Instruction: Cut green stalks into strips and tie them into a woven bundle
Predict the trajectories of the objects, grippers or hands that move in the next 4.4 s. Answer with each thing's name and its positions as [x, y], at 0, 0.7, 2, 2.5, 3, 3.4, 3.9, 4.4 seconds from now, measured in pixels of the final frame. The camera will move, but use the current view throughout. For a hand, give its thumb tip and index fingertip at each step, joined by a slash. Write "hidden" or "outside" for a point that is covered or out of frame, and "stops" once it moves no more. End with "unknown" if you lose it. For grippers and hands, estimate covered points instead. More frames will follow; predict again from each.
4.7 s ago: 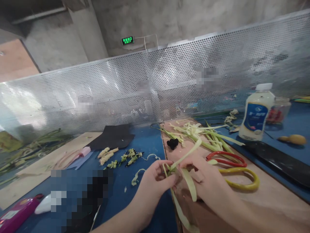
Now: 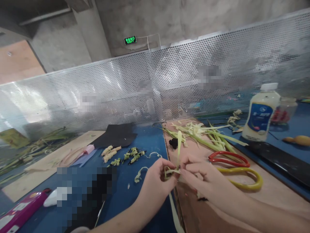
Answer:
knotted bundle of pale green strips: [175, 172] [173, 174] [173, 170] [169, 165] [166, 158] [167, 156] [170, 153] [176, 143]
left hand: [179, 174]/[174, 172] [176, 179]/[176, 173] [172, 161]/[169, 171] [163, 155]/[162, 165] [150, 148]/[152, 157] [139, 144]/[143, 156] [140, 145]/[139, 148] [157, 150]/[145, 145]
right hand: [180, 169]/[193, 188] [182, 174]/[192, 191] [177, 167]/[184, 176] [184, 157]/[185, 168] [192, 155]/[186, 154] [187, 155]/[185, 158] [190, 152]/[188, 152] [196, 143]/[197, 145]

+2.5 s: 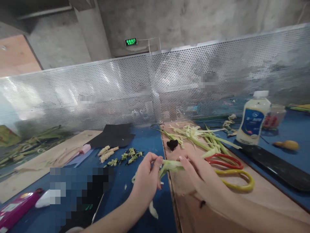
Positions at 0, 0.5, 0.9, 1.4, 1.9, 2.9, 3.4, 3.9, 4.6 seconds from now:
knotted bundle of pale green strips: [167, 166] [164, 159] [165, 157] [168, 154] [174, 144] [170, 165] [171, 168] stops
left hand: [161, 156]/[160, 166] [149, 149]/[150, 157] [138, 144]/[141, 156] [139, 145]/[137, 149] [155, 151]/[143, 145] [167, 161]/[169, 162] [167, 164]/[166, 165] [167, 164]/[165, 165] [168, 165]/[163, 163]
right hand: [181, 158]/[182, 169] [189, 156]/[183, 155] [184, 157]/[182, 159] [187, 153]/[186, 153] [193, 145]/[194, 147] [179, 170]/[175, 164] [178, 170]/[174, 170] [183, 170]/[174, 169] [183, 170]/[176, 169]

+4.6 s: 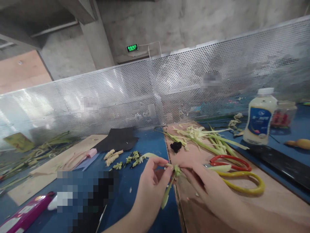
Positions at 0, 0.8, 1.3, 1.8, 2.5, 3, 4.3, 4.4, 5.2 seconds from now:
tapered green leaf piece: hidden hidden [216, 137] [191, 141] [152, 147] stops
left hand: [171, 167]/[166, 166] [173, 172]/[165, 163] [176, 175]/[169, 165] [175, 176]/[170, 165] [176, 176]/[171, 166] [177, 178]/[172, 168] stops
right hand: [187, 172]/[179, 171] [209, 128]/[207, 127] [220, 139]/[221, 141] unknown

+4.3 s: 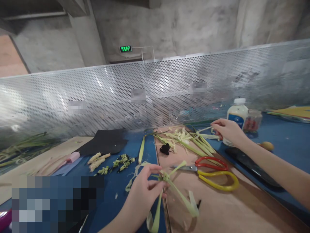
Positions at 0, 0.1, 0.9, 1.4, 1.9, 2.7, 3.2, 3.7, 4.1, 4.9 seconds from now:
split green leaf piece: hidden hidden hidden [202, 138] [214, 116] [146, 150] stops
left hand: [166, 180]/[161, 171] [166, 180]/[161, 171] [164, 180]/[161, 172] [165, 181]/[161, 172] [165, 181]/[161, 171] [165, 182]/[162, 172] [165, 182]/[162, 171] [164, 179]/[161, 165] [163, 177]/[159, 162] [164, 178]/[159, 159]
right hand: [210, 126]/[210, 128] [206, 127]/[204, 127] [205, 145]/[206, 145] [206, 138]/[209, 139] [227, 105]/[226, 107] [182, 176]/[179, 180] [168, 183]/[169, 187] [169, 179]/[172, 183] [170, 178]/[172, 179] [196, 149]/[203, 151]

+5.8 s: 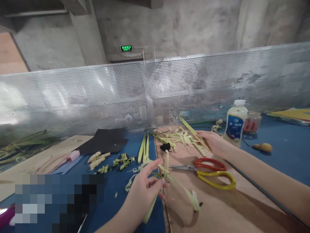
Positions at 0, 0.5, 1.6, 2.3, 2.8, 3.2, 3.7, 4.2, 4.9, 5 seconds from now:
knotted bundle of pale green strips: [166, 172] [167, 176] [166, 174] [169, 176] [170, 178] [171, 181] [168, 185] [169, 185] [171, 188] [172, 187]
tapered green leaf piece: [191, 130] [147, 144] [133, 152] stops
left hand: [165, 181]/[160, 161] [166, 187]/[164, 164] [164, 180]/[160, 159] [163, 181]/[164, 162] [162, 182]/[166, 165] [163, 179]/[168, 170] [164, 175]/[163, 176] [160, 172]/[161, 171] [170, 192]/[164, 170] [168, 190]/[165, 170]
right hand: [196, 137]/[191, 133] [149, 137]/[148, 140] [189, 142]/[185, 140] [175, 172]/[171, 168] [177, 191]/[171, 169] [178, 192]/[170, 166] [177, 199]/[168, 170] [179, 196]/[171, 168] stops

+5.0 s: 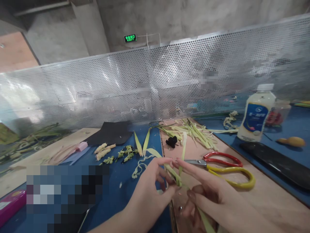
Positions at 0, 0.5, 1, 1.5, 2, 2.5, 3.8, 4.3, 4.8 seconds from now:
knotted bundle of pale green strips: [178, 182] [180, 181] [188, 186] [182, 178] [183, 178] [183, 179] [181, 184] [179, 188] [177, 193]
left hand: [175, 185]/[171, 163] [179, 186]/[172, 164] [190, 209]/[181, 173] [188, 197]/[178, 163] [176, 179]/[166, 165] [175, 174]/[179, 187] [176, 178]/[175, 187] [171, 174]/[172, 185] [168, 175]/[171, 185]
right hand: [187, 195]/[178, 161] [186, 181]/[178, 163] [187, 172]/[190, 174] [186, 174]/[181, 166] [187, 174]/[188, 168] [189, 183]/[186, 175] [183, 188]/[178, 172] [183, 198]/[174, 165] [184, 212]/[173, 166]

